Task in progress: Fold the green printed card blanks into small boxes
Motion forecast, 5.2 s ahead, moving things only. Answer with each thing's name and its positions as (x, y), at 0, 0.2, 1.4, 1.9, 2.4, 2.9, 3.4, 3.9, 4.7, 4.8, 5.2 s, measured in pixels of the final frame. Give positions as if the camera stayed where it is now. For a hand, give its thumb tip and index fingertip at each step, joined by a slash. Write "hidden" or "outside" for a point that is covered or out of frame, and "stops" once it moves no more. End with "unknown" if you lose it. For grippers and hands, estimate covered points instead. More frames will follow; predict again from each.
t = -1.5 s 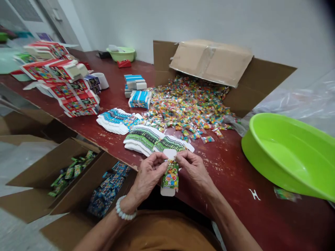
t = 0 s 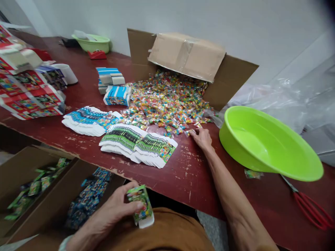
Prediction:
green printed card box: (141, 205) (121, 221) (137, 190) (137, 188) (136, 191) hidden hidden hidden hidden hidden hidden
green printed card box: (165, 151) (165, 151) (165, 151) (165, 151) (165, 151) (165, 151) (165, 152) (169, 156) (155, 173) (155, 177) (154, 183)
left hand: (145, 204)/(144, 199) (121, 228)/(126, 214) (138, 161)/(152, 165) (140, 162)/(147, 159) (136, 159)/(152, 160) unknown
right hand: (189, 131)/(192, 130) (188, 133)/(192, 133) (144, 175)/(141, 182) (144, 169)/(144, 172) (140, 174)/(144, 177) (153, 166)/(155, 155) (166, 150)/(173, 139) (178, 143)/(179, 143) (157, 174)/(158, 166) (159, 175)/(160, 171) (159, 182)/(160, 170)

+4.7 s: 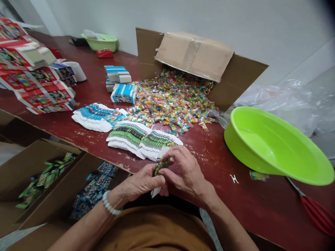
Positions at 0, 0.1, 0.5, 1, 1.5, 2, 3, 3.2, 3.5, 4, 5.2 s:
green printed card box: (161, 168) (161, 172) (160, 179) (160, 164) (157, 177) (155, 175) (159, 197) (139, 205) (142, 175) (149, 173) (148, 179)
small colorful clear packet: hidden hidden hidden hidden hidden hidden (181, 130) (185, 135) (168, 150) (151, 161) hidden
left hand: (169, 180)/(170, 189) (170, 182)/(168, 192) (172, 185)/(169, 185) (164, 169)/(150, 151) (158, 163)/(157, 161) (155, 156)/(165, 161) (160, 192)/(160, 186) (139, 213)/(139, 201) (149, 180)/(151, 173) (160, 170)/(159, 160) (147, 158)/(158, 157)
right hand: (163, 170)/(165, 162) (165, 171)/(166, 167) (164, 178)/(166, 166) (165, 159)/(169, 153) (164, 158)/(166, 163) unknown

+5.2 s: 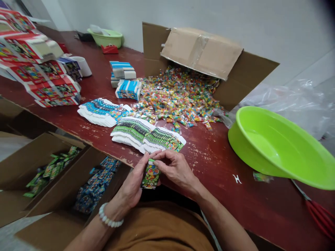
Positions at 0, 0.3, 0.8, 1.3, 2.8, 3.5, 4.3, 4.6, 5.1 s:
green printed card box: (151, 174) (147, 176) (141, 175) hidden hidden hidden hidden hidden hidden
green printed card box: (176, 144) (176, 144) (176, 144) (176, 144) (163, 163) (163, 172) (155, 176) (156, 173) (158, 174)
left hand: (150, 154)/(161, 154) (153, 156)/(160, 154) (138, 158)/(148, 155) unknown
right hand: (155, 162)/(152, 162) (154, 163)/(152, 166) (143, 183)/(139, 161) (169, 141)/(174, 133) (167, 163)/(172, 145) (170, 154)/(170, 155) (164, 159)/(172, 147) (162, 161)/(165, 159) (162, 164)/(162, 163)

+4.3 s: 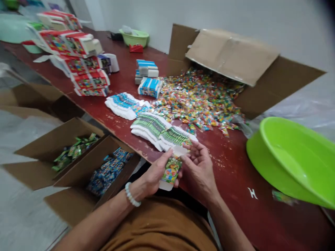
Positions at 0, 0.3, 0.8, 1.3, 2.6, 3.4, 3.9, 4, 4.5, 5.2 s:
green printed card box: (172, 169) (174, 167) (175, 168) (177, 170) (161, 161) (162, 160) (169, 159) (169, 159) (166, 165) (165, 166)
small colorful clear packet: hidden (196, 127) (196, 127) (196, 127) (196, 129) (197, 132) (181, 146) (177, 150) hidden hidden
left hand: (174, 149)/(185, 163) (177, 149)/(184, 151) (176, 147)/(182, 147) (177, 148)/(188, 153) (170, 163)/(169, 156) (172, 159)/(169, 152) (177, 164)/(174, 152) (177, 166)/(174, 152) (171, 149)/(174, 146) (169, 147)/(175, 144)
right hand: (183, 155)/(191, 146) (180, 156)/(182, 156) (181, 159)/(181, 159) (184, 156)/(185, 160) (197, 128)/(199, 131) (199, 129)/(202, 129) (183, 144)/(183, 142) (175, 150)/(175, 149) (171, 155)/(170, 148) (168, 159)/(168, 156)

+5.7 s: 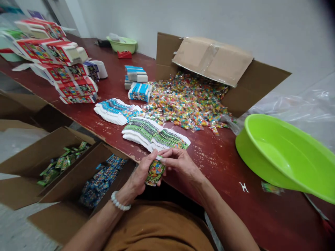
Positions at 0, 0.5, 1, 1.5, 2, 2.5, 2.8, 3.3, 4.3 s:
green printed card box: (182, 144) (182, 144) (182, 144) (179, 145) (182, 155) (173, 156) (173, 159) (173, 172) (171, 161)
left hand: (160, 151)/(170, 152) (151, 150)/(156, 146) (74, 131)/(59, 123) (176, 154)/(174, 139) (188, 163)/(191, 165) (183, 169)/(183, 169) (176, 163)/(182, 161) (183, 174)/(179, 183) (171, 154)/(167, 148)
right hand: (162, 160)/(163, 163) (150, 178)/(149, 153) (161, 148)/(163, 132) (181, 146)/(188, 139) (189, 142)/(189, 142) (180, 150)/(181, 137) (176, 158)/(177, 149) (178, 169)/(180, 161) (176, 150)/(175, 150)

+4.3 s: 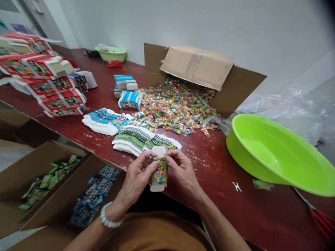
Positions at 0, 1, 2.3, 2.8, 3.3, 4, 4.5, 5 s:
green printed card box: (159, 171) (160, 174) (166, 178) (137, 205) (154, 179) (152, 180) (153, 180) (150, 184)
small colorful clear packet: (206, 132) (206, 132) (206, 132) (203, 135) (157, 168) (156, 167) hidden hidden
left hand: (160, 162)/(156, 157) (160, 157)/(169, 167) (167, 171)/(167, 167) (134, 204)/(136, 193) (159, 183)/(161, 168) (150, 162)/(161, 168) (158, 167)/(161, 159) (147, 157)/(162, 157)
right hand: (165, 158)/(165, 157) (162, 159)/(163, 158) (189, 140)/(187, 138) (202, 134)/(203, 135) (161, 166)/(158, 163) (160, 161)/(160, 156) (157, 171)/(154, 162) (153, 168)/(153, 171)

